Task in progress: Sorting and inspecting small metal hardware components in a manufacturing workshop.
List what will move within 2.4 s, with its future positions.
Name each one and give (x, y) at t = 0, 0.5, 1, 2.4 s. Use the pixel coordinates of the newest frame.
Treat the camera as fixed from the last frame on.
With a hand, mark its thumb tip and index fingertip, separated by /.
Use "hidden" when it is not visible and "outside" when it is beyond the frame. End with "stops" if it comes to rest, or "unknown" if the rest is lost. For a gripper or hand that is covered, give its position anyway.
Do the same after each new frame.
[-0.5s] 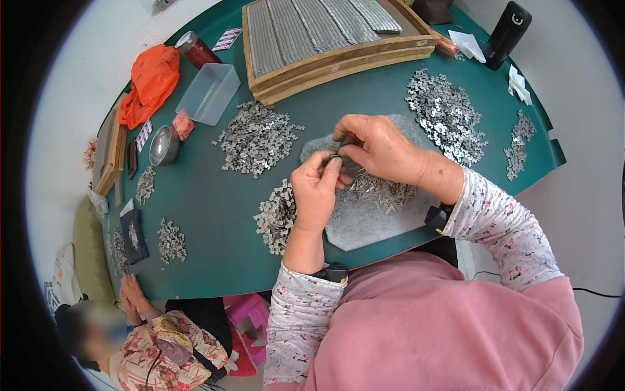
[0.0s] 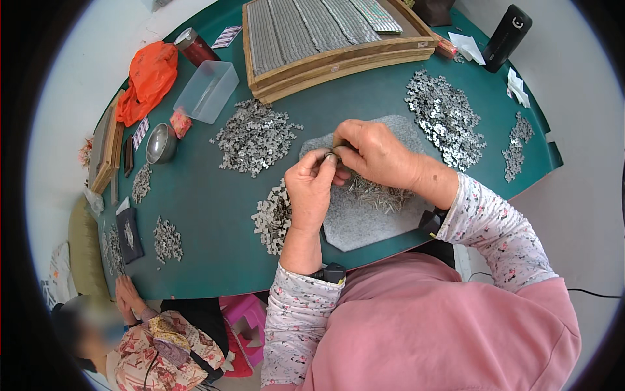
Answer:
small metal hinge piece: (330, 155) (317, 150) (298, 148) (303, 133)
left hand: (333, 157)/(339, 154) (321, 152)/(326, 151) (301, 147)/(304, 147) (305, 134)/(311, 132)
right hand: (343, 152)/(344, 144) (331, 142)/(330, 136) (308, 126)/(306, 121) (348, 169)/(349, 162)

